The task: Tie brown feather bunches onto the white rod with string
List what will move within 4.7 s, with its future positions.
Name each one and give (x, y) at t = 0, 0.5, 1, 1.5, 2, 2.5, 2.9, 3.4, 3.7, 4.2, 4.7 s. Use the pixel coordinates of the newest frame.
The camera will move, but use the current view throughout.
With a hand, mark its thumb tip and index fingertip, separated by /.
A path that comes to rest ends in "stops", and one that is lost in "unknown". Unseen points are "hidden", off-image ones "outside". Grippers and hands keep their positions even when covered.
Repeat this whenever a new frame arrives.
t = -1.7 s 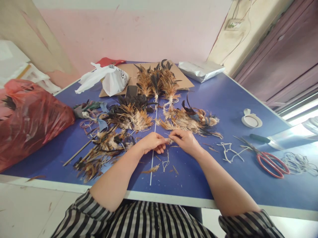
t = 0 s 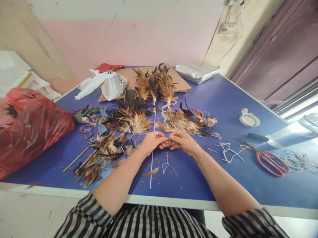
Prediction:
right hand: (170, 137)/(171, 139) (168, 138)/(168, 139) (168, 139)/(167, 142) (169, 138)/(168, 139) (169, 136)/(170, 140) (168, 137)/(167, 138) (168, 136)/(166, 136) (168, 141)/(166, 141) (168, 140)/(168, 142) (167, 142)/(166, 142) (169, 144)/(169, 143)

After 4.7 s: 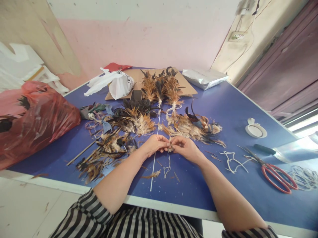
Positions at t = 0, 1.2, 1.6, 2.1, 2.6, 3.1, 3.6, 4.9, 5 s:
small tan feather tuft: (170, 147) (171, 145) (170, 145) (171, 144) (171, 145) (171, 144) stops
left hand: (172, 145)/(169, 144) (169, 142)/(172, 142) (169, 142)/(173, 142) (168, 142)/(172, 141) (169, 143)/(173, 141) (169, 143)/(173, 140) (164, 141)/(169, 139) (166, 147)/(165, 147) (165, 146)/(164, 148)

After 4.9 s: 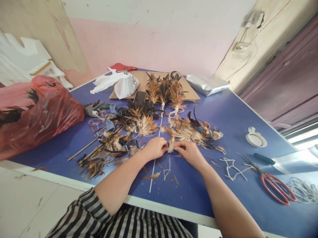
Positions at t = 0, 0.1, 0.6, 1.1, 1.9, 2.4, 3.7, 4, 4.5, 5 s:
golden-brown feather bunch: hidden hidden hidden hidden hidden hidden (179, 130) (184, 131) (179, 131) (174, 134)
left hand: (167, 149)/(166, 150) (166, 149)/(165, 150) (162, 150)/(163, 152) (171, 145)/(168, 149) (152, 125)/(151, 119) (166, 138)/(167, 139) (181, 141)/(179, 138) (174, 143)/(175, 142) (178, 138)/(177, 138) (175, 145)/(173, 145)
right hand: (176, 148)/(175, 150) (177, 148)/(177, 150) (176, 149)/(177, 151) (174, 147)/(174, 148) (191, 138)/(190, 138) (179, 138)/(179, 138) (181, 135)/(180, 135) (188, 132)/(189, 133) (183, 135)/(184, 136) (175, 139)/(176, 141)

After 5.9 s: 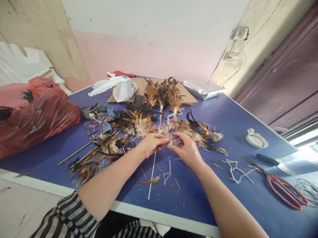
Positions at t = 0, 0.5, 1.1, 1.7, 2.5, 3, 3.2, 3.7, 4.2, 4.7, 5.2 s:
golden-brown feather bunch: (167, 134) (154, 125) (160, 131) (159, 129) (165, 134) (164, 135) (164, 133) (163, 134) (167, 133) (162, 129) (167, 133)
left hand: (170, 139)/(168, 140) (158, 127)/(158, 127) (167, 137)/(165, 137) (166, 136)/(165, 137) (169, 141)/(169, 140) (168, 138)/(166, 138) (169, 139)/(167, 139) (169, 139)/(167, 139) (171, 141)/(169, 140) (166, 136)/(164, 136) (170, 139)/(168, 138)
right hand: (170, 145)/(172, 135) (173, 140)/(172, 142) (177, 135)/(175, 135) (174, 135)/(174, 138) (172, 138)/(170, 139) (174, 145)/(174, 147) (174, 140)/(174, 140) (172, 146)/(173, 148) (172, 146)/(172, 148) (176, 143)/(176, 146) (174, 143)/(174, 146)

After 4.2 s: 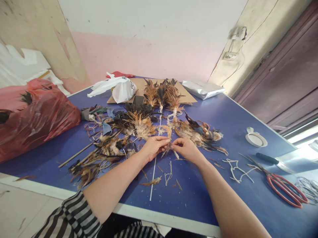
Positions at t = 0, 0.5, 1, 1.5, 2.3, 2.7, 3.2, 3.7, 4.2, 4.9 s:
golden-brown feather bunch: (167, 134) (162, 130) (168, 133) (166, 132) (167, 131) (161, 128) (166, 133) (161, 129) (167, 131) (159, 126)
left hand: (171, 141)/(169, 140) (166, 137)/(164, 137) (170, 140)/(168, 139) (169, 139)/(167, 138) (168, 139)/(168, 139) (165, 134)/(163, 135) (167, 140)/(168, 140) (163, 135)/(165, 135) (168, 138)/(167, 139) (162, 133)/(162, 133)
right hand: (173, 146)/(172, 149) (176, 144)/(177, 146) (174, 143)/(174, 146) (173, 146)/(173, 149) (177, 137)/(178, 139) (182, 135)/(183, 136) (180, 137)/(182, 139) (177, 139)/(180, 141) (171, 143)/(174, 145) (180, 136)/(185, 137)

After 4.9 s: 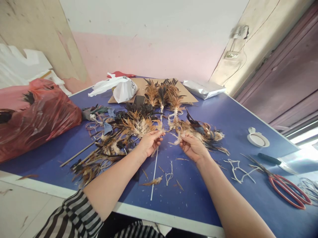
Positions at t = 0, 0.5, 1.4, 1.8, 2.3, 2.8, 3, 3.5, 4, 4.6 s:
golden-brown feather bunch: (160, 126) (168, 127) (160, 118) (134, 110) (131, 111) (165, 122) (159, 121) (166, 132) (145, 112) (168, 129)
left hand: (163, 133)/(162, 133) (169, 136)/(169, 136) (160, 132)/(161, 132) (135, 121)/(135, 121) (133, 123)/(134, 123) (164, 131)/(166, 131) (161, 130)/(162, 129) (163, 141)/(163, 142) (148, 122)/(146, 121) (170, 138)/(168, 138)
right hand: (181, 136)/(186, 137) (173, 142)/(174, 142) (173, 139)/(169, 135) (148, 146)/(143, 147) (151, 138)/(150, 139) (168, 141)/(168, 139) (173, 138)/(173, 139) (176, 137)/(174, 137) (178, 137)/(176, 138) (173, 140)/(174, 146)

